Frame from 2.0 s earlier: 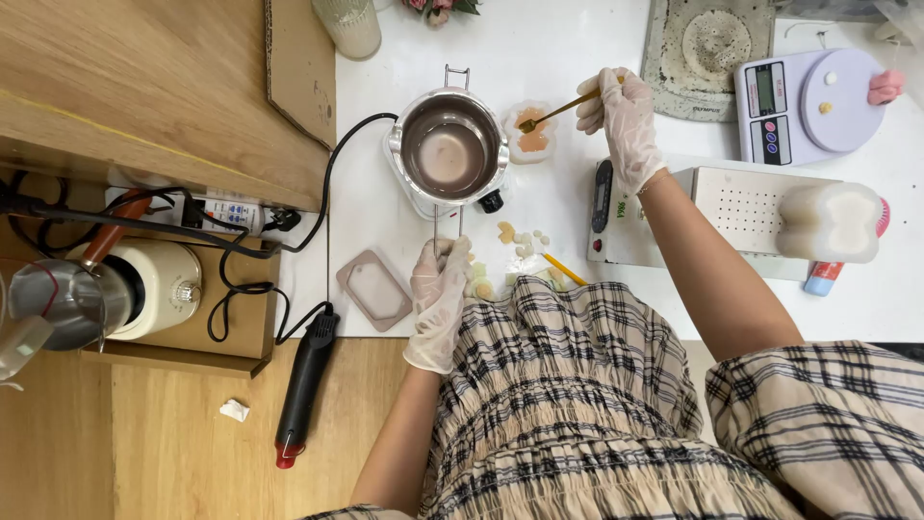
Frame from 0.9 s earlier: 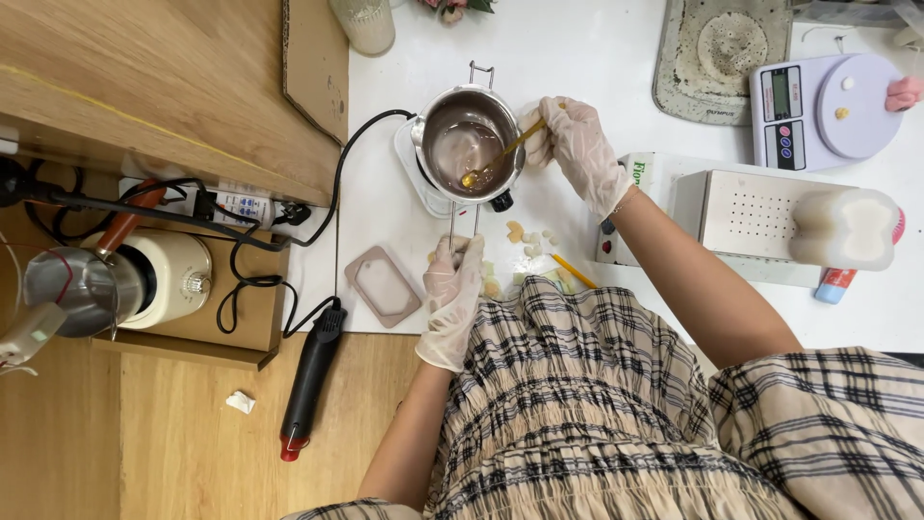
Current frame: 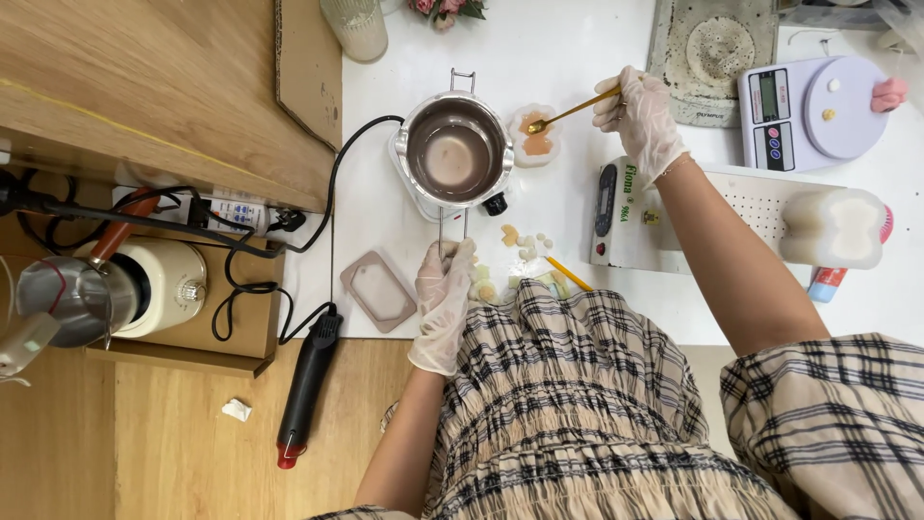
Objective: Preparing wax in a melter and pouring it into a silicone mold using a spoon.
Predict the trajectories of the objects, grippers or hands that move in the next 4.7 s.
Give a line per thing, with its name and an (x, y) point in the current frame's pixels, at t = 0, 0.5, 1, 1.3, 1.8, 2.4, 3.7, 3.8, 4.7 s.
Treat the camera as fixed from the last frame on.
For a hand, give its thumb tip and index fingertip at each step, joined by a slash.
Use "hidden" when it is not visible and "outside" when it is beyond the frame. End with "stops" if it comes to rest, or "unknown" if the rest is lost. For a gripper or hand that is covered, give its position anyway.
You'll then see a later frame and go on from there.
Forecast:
gold long-handled spoon: (570, 111) (566, 108) (567, 111) (575, 97) (511, 132) (514, 142) (574, 104) (576, 103) (505, 127)
right hand: (627, 64)/(604, 87) (617, 56)/(594, 85) (615, 58)/(595, 88) (642, 41)/(612, 74) (537, 87)/(523, 117) (563, 92)/(541, 120) (627, 45)/(606, 75) (629, 46)/(609, 75) (531, 74)/(518, 106)

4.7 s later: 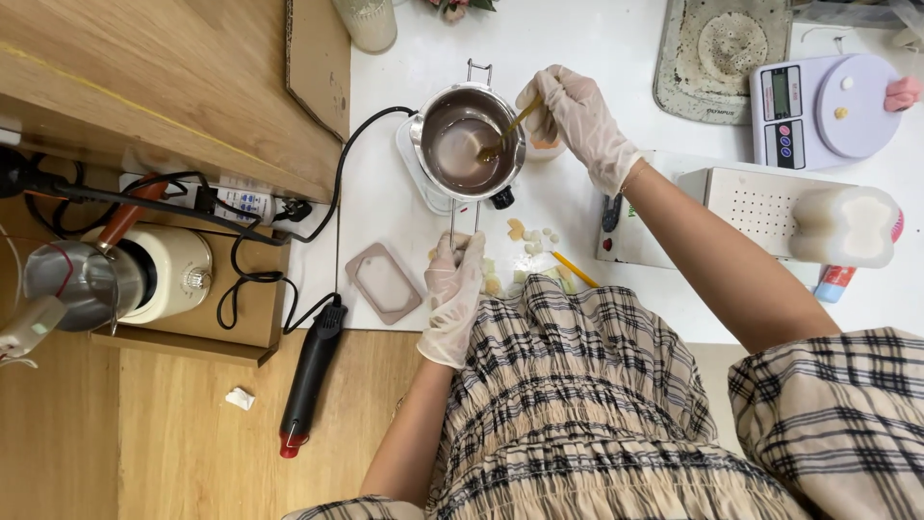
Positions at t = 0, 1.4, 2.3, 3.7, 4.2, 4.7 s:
gold long-handled spoon: (514, 124) (585, 109) (569, 102) (517, 138) (596, 97) (594, 100)
left hand: (481, 240)/(476, 250) (475, 243)/(474, 251) (474, 241)/(476, 250) (478, 240)/(476, 250) (480, 239)/(478, 243) (430, 247)/(457, 247)
right hand: (542, 71)/(527, 104) (652, 64)/(626, 88) (565, 84)/(569, 94) (564, 77)/(539, 112) (656, 47)/(631, 74) (654, 41)/(631, 72)

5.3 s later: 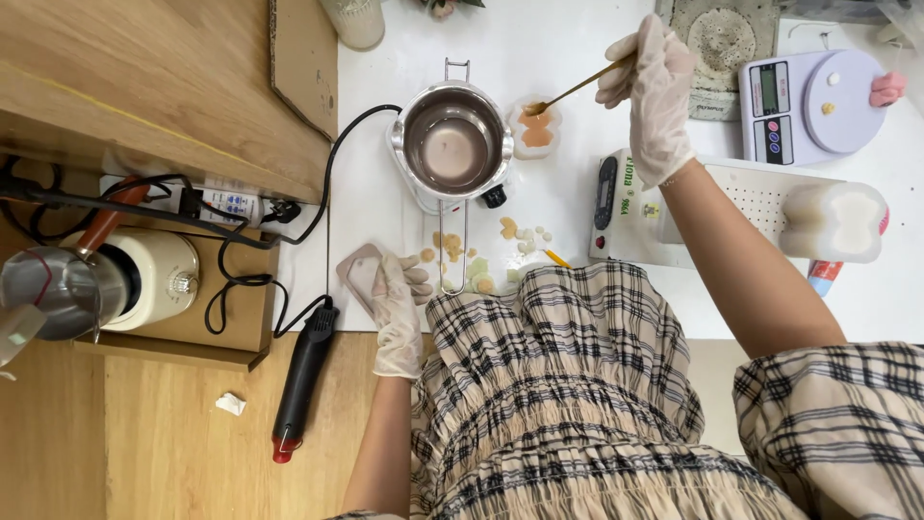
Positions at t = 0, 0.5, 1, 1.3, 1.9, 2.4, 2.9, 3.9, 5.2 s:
gold long-handled spoon: (580, 85) (498, 130) (500, 143) (497, 151) (560, 112) (587, 109) (584, 97) (501, 123) (580, 96)
left hand: (386, 258)/(415, 261) (424, 227)/(476, 243) (471, 241)/(489, 259) (477, 251)/(494, 259) (459, 247)/(480, 262) (469, 239)/(491, 254) (475, 241)/(492, 244) stops
right hand: (653, 19)/(617, 57) (538, 75)/(522, 104) (527, 89)/(516, 119) (532, 94)/(520, 122) (623, 62)/(593, 90) (647, 63)/(620, 88) (634, 67)/(612, 85) (528, 67)/(514, 96) (631, 43)/(609, 71)

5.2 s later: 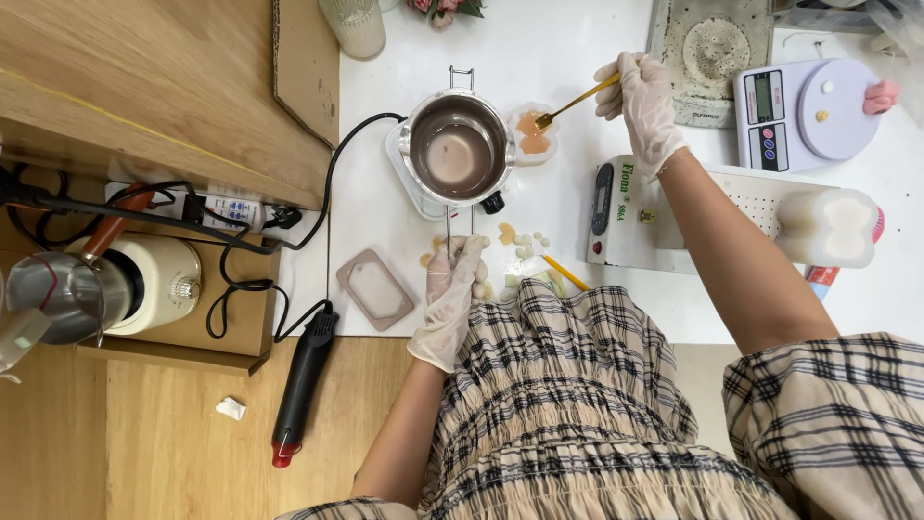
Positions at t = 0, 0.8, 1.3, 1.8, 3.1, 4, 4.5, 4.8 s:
gold long-handled spoon: (577, 100) (563, 83) (498, 133) (521, 116) (565, 103) (568, 90) (502, 134) (507, 140)
right hand: (627, 48)/(606, 75) (638, 44)/(602, 66) (530, 80)/(514, 113) (584, 57)/(552, 91) (627, 52)/(598, 82) (663, 36)/(611, 68) (540, 81)/(522, 113) (566, 81)/(536, 114)

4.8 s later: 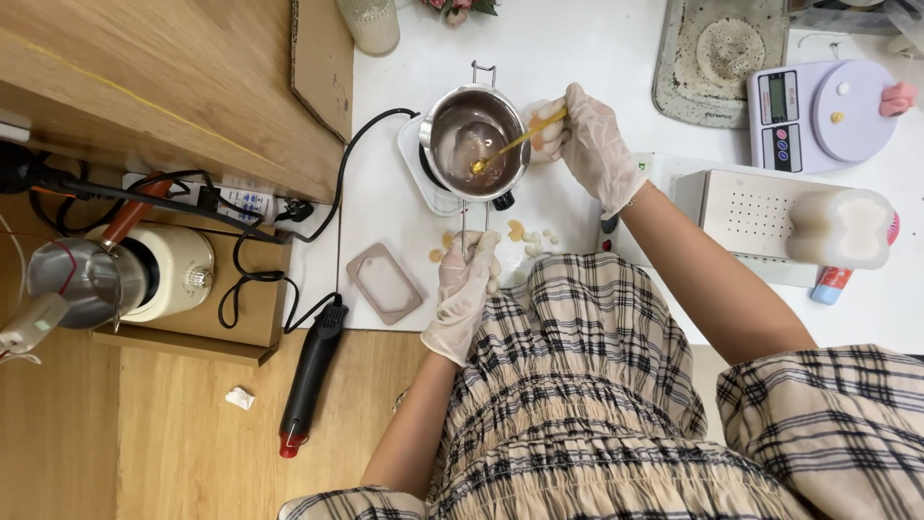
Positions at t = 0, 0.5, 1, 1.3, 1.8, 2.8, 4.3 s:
gold long-handled spoon: (520, 140) (594, 108) (587, 108) (582, 109) (552, 111) (528, 129) (546, 117)
right hand: (580, 82)/(549, 114) (671, 62)/(630, 89) (660, 65)/(625, 91) (657, 63)/(624, 90) (627, 44)/(588, 85) (588, 64)/(557, 102) (613, 65)/(577, 96)

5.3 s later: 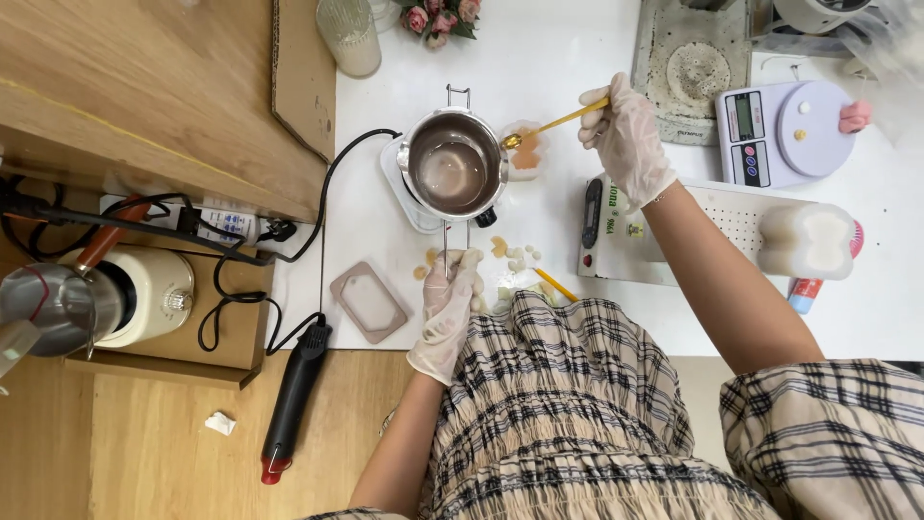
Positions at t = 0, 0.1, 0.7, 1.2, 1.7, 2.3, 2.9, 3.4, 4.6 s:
gold long-handled spoon: (556, 123) (566, 118) (571, 127) (570, 133) (518, 133) (495, 168) (571, 123) (565, 123) (505, 159)
right hand: (626, 70)/(589, 101) (637, 69)/(599, 98) (633, 80)/(600, 109) (636, 76)/(606, 110) (577, 79)/(542, 113) (548, 111)/(512, 140) (639, 71)/(601, 103) (624, 60)/(597, 98) (553, 97)/(523, 135)

